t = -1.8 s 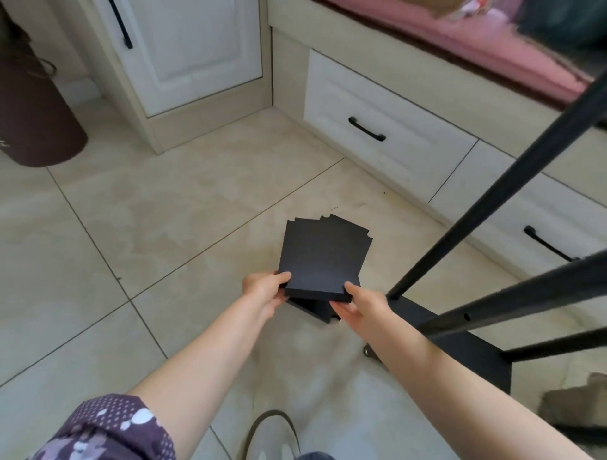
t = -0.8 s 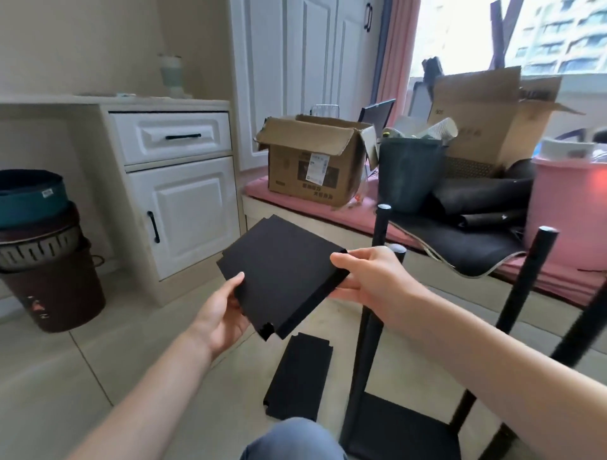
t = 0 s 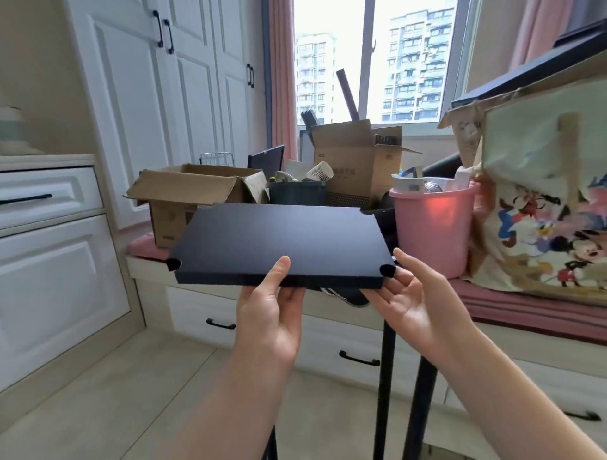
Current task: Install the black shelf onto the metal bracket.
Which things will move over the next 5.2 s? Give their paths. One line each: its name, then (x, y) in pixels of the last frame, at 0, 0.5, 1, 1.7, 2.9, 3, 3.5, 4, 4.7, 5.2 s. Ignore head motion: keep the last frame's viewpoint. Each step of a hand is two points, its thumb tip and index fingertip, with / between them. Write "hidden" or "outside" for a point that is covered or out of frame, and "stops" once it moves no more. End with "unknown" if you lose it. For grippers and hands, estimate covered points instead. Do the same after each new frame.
black shelf panel with notched corners: (283, 243) (331, 249) (358, 247) (339, 280) (339, 279) (341, 279) (332, 289) (331, 292) (340, 298) (344, 301)
left hand: (292, 259)/(280, 248) (333, 261)/(323, 247) (241, 226)/(270, 248) (246, 267)/(260, 280) (243, 267)/(271, 283) (246, 267)/(274, 285) (255, 294)/(269, 296) (254, 293)/(270, 302) (267, 305)/(277, 308) (280, 305)/(287, 321)
right hand: (388, 254)/(367, 255) (416, 240)/(405, 245) (435, 245)/(428, 250) (410, 258)/(401, 269) (406, 262)/(402, 270) (407, 261)/(403, 269) (403, 266)/(396, 274) (419, 275)/(406, 292) (413, 291)/(398, 293) (423, 288)/(405, 293)

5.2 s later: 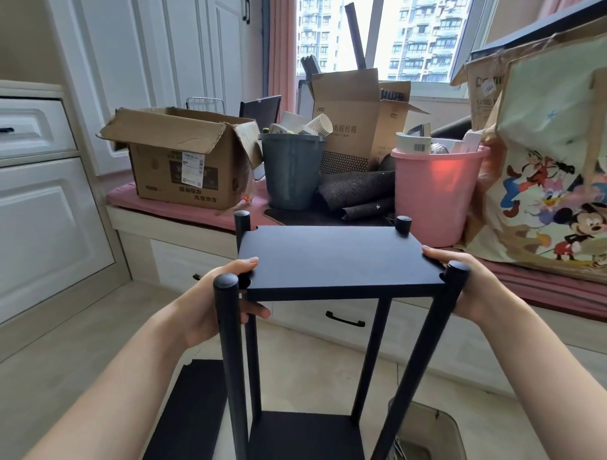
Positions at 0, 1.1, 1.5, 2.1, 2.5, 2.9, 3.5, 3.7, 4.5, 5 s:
black shelf panel with notched corners: (337, 260) (332, 291) (329, 292) (325, 314) (323, 320) (316, 333) (299, 330) (298, 329) (300, 324) (303, 319)
black four-post metal rack frame: (313, 351) (313, 351) (313, 351) (313, 351) (313, 351) (313, 351) (292, 366) (292, 367) (297, 381) (281, 415)
left hand: (266, 259)/(273, 277) (254, 294)/(259, 304) (253, 291)/(260, 296) (254, 312)/(255, 318) (256, 312)/(260, 321) (252, 324)/(255, 336) (243, 319)/(245, 333) (241, 316)/(241, 332) (285, 341)/(278, 346) (284, 341)/(281, 338)
right hand: (422, 251)/(403, 255) (407, 279)/(395, 282) (408, 282)/(394, 286) (392, 301)/(389, 316) (390, 312)/(389, 329) (383, 324)/(380, 340) (372, 319)/(371, 327) (382, 349)/(382, 367) (350, 329)/(337, 331) (290, 368)/(293, 370)

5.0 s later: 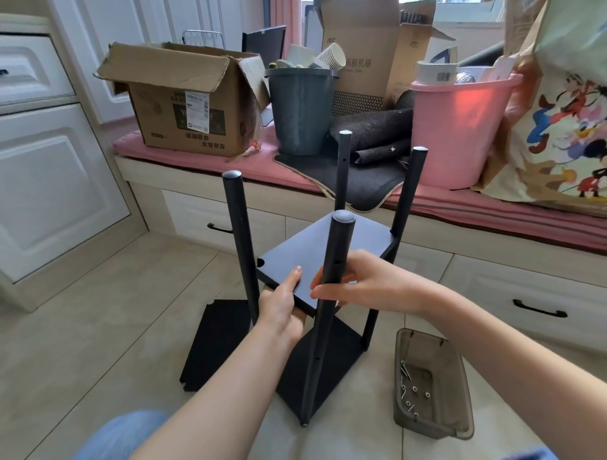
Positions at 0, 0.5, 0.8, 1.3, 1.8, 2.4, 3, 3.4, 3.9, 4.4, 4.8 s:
black shelf panel with notched corners: (321, 254) (323, 258) (323, 258) (325, 259) (326, 264) (328, 264) (327, 272) (328, 272) (326, 283) stops
left hand: (303, 273)/(299, 272) (303, 273)/(297, 277) (284, 266)/(253, 276) (278, 272)/(262, 260) (267, 268)/(267, 269) (265, 268)/(265, 263) (267, 279)/(259, 280) (267, 280)/(258, 283) (268, 285)/(260, 285) (277, 305)/(271, 305) (274, 303)/(271, 301)
right hand: (313, 290)/(315, 293) (343, 308)/(339, 315) (334, 282)/(325, 282) (328, 285)/(323, 286) (333, 285)/(327, 283) (359, 261)/(357, 265) (358, 270)/(353, 272) (357, 269)/(354, 274) (356, 283)/(350, 286) stops

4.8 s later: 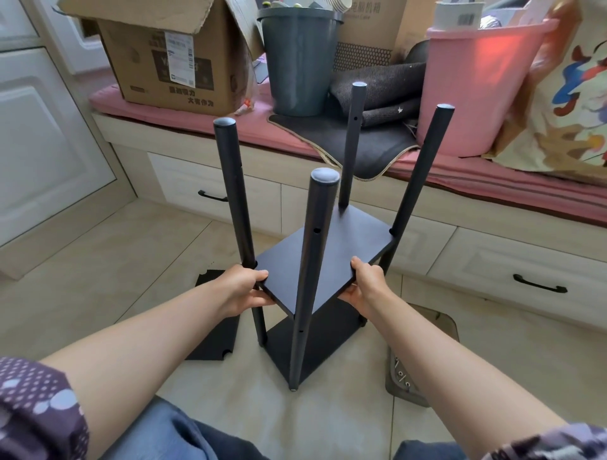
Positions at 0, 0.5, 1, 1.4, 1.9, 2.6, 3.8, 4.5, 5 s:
black shelf panel with notched corners: (322, 257) (316, 250) (314, 249) (309, 256) (314, 253) (315, 260) (321, 262) (318, 267) (320, 267)
black four-post metal rack frame: (318, 270) (313, 263) (311, 260) (309, 261) (312, 258) (313, 264) (318, 267) (316, 272) (319, 273)
left hand: (267, 276)/(264, 274) (268, 266)/(275, 272) (268, 269)/(275, 272) (272, 269)/(278, 273) (273, 278)/(279, 280) (276, 286)/(274, 277) (276, 291)/(275, 280) (264, 283)/(267, 275) (230, 340)/(223, 354)
right hand: (350, 259)/(345, 261) (344, 255)/(339, 260) (351, 189)/(356, 208) (353, 216)/(359, 225) (367, 252)/(368, 268) (364, 266)/(361, 272) (375, 262)/(374, 268) (388, 264)/(397, 274) (395, 267)/(398, 277)

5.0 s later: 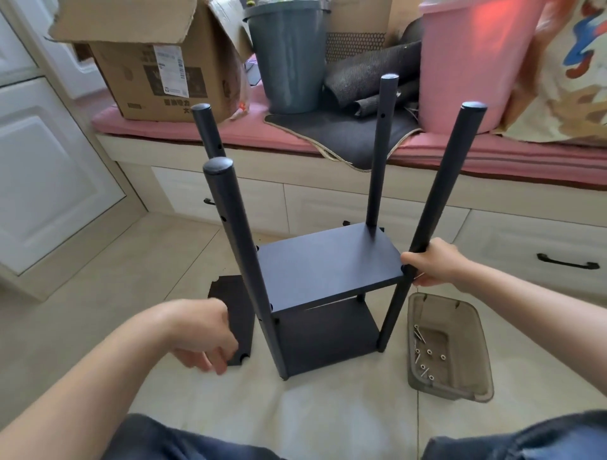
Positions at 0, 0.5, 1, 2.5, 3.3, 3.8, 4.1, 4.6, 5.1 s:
black shelf panel with notched corners: (326, 266) (323, 272) (312, 273) (316, 267) (318, 266) (322, 263) (324, 256) (328, 252) (345, 234)
black four-post metal rack frame: (326, 271) (325, 277) (314, 279) (317, 273) (318, 272) (322, 269) (324, 263) (327, 259) (344, 239)
left hand: (236, 348)/(230, 363) (384, 280)/(379, 285) (377, 278)/(372, 282) (384, 276)/(378, 278) (381, 265)/(377, 273) (388, 292)/(388, 299) (353, 297)/(339, 284) (268, 305)/(248, 265) (327, 299)/(325, 274)
right hand: (404, 259)/(408, 269) (405, 269)/(410, 279) (398, 273)/(406, 282) (377, 235)/(370, 235) (387, 230)/(395, 216) (399, 267)/(395, 258) (401, 264)/(399, 264) (404, 244)/(401, 250) (427, 268)/(428, 264)

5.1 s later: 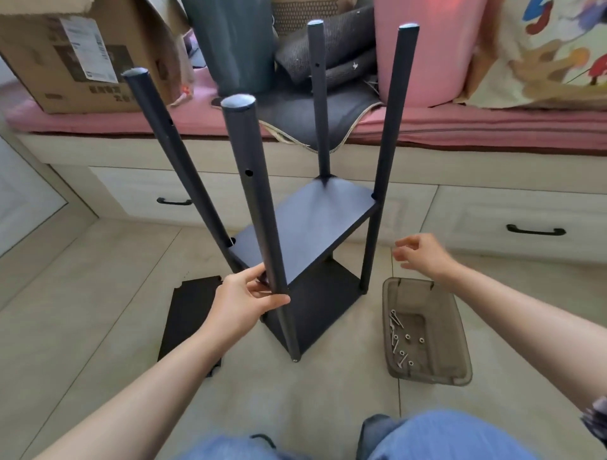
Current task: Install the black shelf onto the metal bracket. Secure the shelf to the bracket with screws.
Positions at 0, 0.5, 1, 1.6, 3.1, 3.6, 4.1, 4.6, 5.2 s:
black shelf panel with notched corners: (302, 226) (322, 220) (321, 227) (316, 238) (313, 242) (324, 242) (323, 241) (303, 243) (302, 244)
black four-post metal rack frame: (302, 232) (321, 226) (320, 233) (323, 243) (313, 248) (323, 249) (323, 246) (304, 249) (303, 249)
left hand: (288, 302)/(284, 273) (324, 282)/(301, 247) (326, 277)/(308, 250) (339, 303)/(314, 260) (352, 306)/(336, 275) (340, 312)/(324, 298) (339, 276)/(340, 267) (334, 284)/(333, 281) (329, 284)/(329, 278)
right hand: (397, 253)/(398, 248) (408, 354)/(410, 365) (389, 394)/(380, 391) (384, 347)/(384, 345) (353, 317)/(369, 325) (358, 313)/(371, 319) (355, 316)/(370, 320) (353, 313)/(363, 316) (345, 308)/(354, 313)

